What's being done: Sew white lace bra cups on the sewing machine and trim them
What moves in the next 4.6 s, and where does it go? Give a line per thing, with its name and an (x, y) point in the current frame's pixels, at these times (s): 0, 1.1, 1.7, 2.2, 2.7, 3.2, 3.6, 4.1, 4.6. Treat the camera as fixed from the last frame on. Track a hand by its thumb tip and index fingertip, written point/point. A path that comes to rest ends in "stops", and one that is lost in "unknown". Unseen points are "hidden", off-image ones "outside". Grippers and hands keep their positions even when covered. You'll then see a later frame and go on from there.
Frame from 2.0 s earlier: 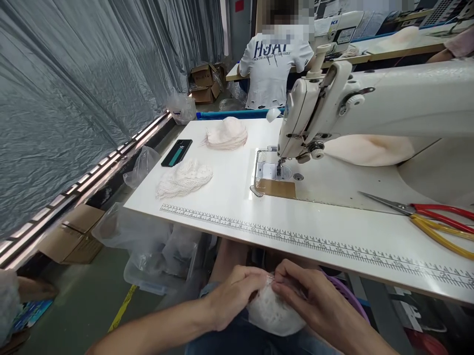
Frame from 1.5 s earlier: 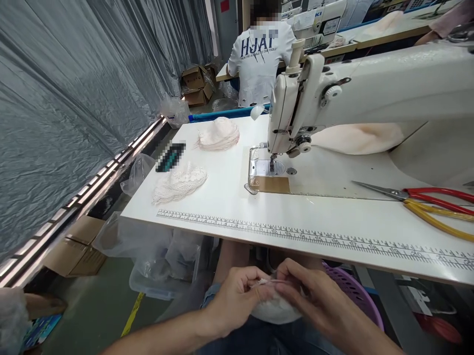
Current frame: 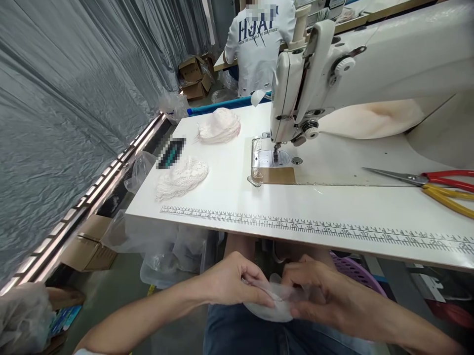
white lace bra cup with mesh lining: (273, 301) (271, 302) (276, 315) (249, 303) (258, 303) (262, 300) (265, 304) (269, 312) (272, 308)
left hand: (278, 308)/(276, 300) (269, 297)/(266, 296) (271, 317)/(274, 309) (261, 277)/(248, 275) (249, 279)/(245, 256) (264, 320)/(250, 300) (262, 304)/(263, 306) (258, 308)/(264, 311) (258, 307)/(263, 314)
right hand: (290, 307)/(286, 301) (286, 317)/(286, 313) (292, 328)/(281, 309) (255, 312)/(256, 270) (263, 283)/(261, 295) (265, 295)/(267, 301) (265, 302)/(270, 308) (275, 299)/(281, 308) (279, 293)/(286, 306)

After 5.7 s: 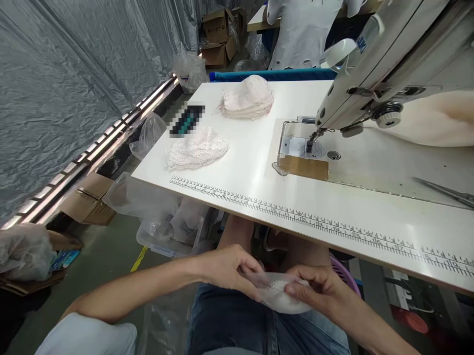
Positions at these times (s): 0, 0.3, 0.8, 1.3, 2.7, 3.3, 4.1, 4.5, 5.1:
white lace bra cup with mesh lining: (280, 293) (278, 294) (275, 294) (270, 295) (272, 295) (272, 298) (281, 305) (283, 302) (295, 304)
left hand: (267, 305)/(271, 292) (282, 305)/(266, 295) (273, 307)/(270, 297) (271, 313)/(267, 297) (255, 305)/(262, 293) (279, 303)/(267, 297) (291, 302)/(282, 297) (290, 300)/(283, 294) (313, 314)/(285, 293)
right hand: (282, 288)/(281, 296) (280, 285)/(279, 292) (283, 296)/(283, 296) (277, 295)/(280, 297) (286, 284)/(287, 293) (276, 292)/(279, 297) (282, 290)/(289, 297) (284, 289)/(289, 296) (298, 288)/(300, 303)

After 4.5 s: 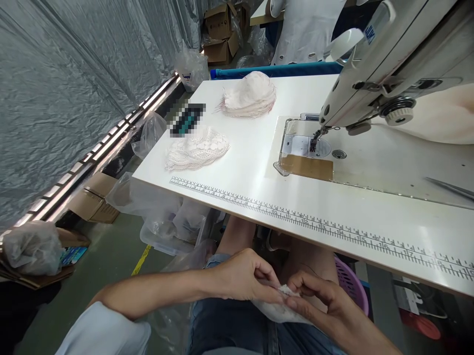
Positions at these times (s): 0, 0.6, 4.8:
white lace bra cup with mesh lining: (283, 307) (303, 312) (296, 297)
left hand: (289, 305)/(282, 298) (313, 321)/(285, 297) (306, 306)/(301, 294)
right hand: (284, 293)/(290, 300) (298, 292)/(301, 308) (379, 312)/(370, 269)

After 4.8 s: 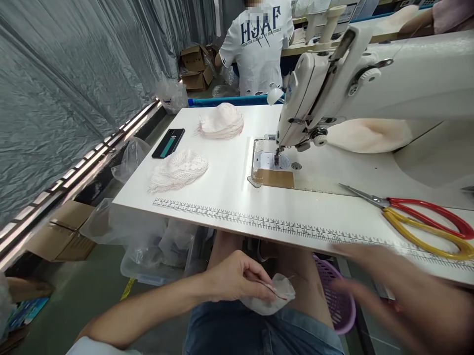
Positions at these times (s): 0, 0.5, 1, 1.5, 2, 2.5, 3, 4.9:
white lace bra cup with mesh lining: (270, 295) (261, 297) (246, 278) (231, 260) (209, 137) (224, 116) (220, 120) (220, 120)
left hand: (282, 304)/(280, 294) (266, 306)/(266, 292) (244, 278)/(251, 273) (221, 263)/(231, 255) (184, 129)/(192, 121) (211, 116)/(210, 107) (197, 164)/(200, 164) unknown
right hand: (332, 293)/(323, 258) (263, 294)/(276, 296) (237, 270)/(255, 278) (221, 248)/(239, 256) (219, 109)/(221, 120) (235, 101)/(239, 99) (202, 163)/(212, 166) (267, 113)/(261, 131)

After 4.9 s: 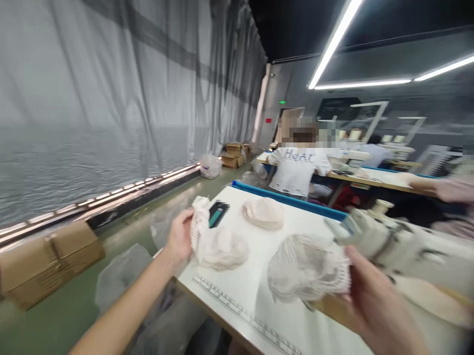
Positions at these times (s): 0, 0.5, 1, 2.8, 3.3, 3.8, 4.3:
white lace piece: hidden (298, 323) (311, 321) (323, 313) (310, 305) stops
white lace piece: (308, 268) outside outside stops
sheer mesh piece: hidden hidden hidden hidden (445, 314) outside outside
right hand: (345, 253)/(333, 261) outside outside (415, 275)/(411, 266) (439, 280)/(432, 270) outside outside

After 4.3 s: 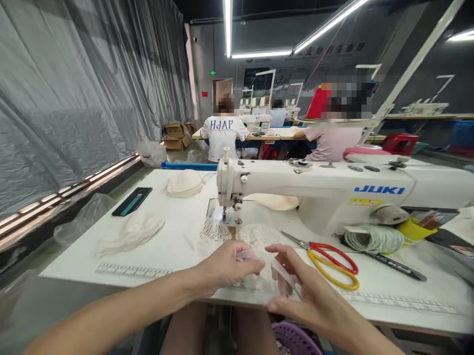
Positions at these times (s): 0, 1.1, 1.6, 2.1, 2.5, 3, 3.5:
sheer mesh piece: (268, 273) (209, 351) (222, 318) (260, 252) (267, 223) (265, 239) (265, 239)
left hand: (270, 261)/(258, 269) (210, 352)/outside (218, 354)/(228, 311) (243, 233)/(235, 244) (248, 234)/(252, 227) (277, 240)/(279, 238) (293, 200)/(292, 200)
right hand: (270, 281)/(268, 254) (228, 292)/(235, 313) (232, 319)/(235, 329) (280, 236)/(284, 254) (283, 212)/(283, 213) unknown

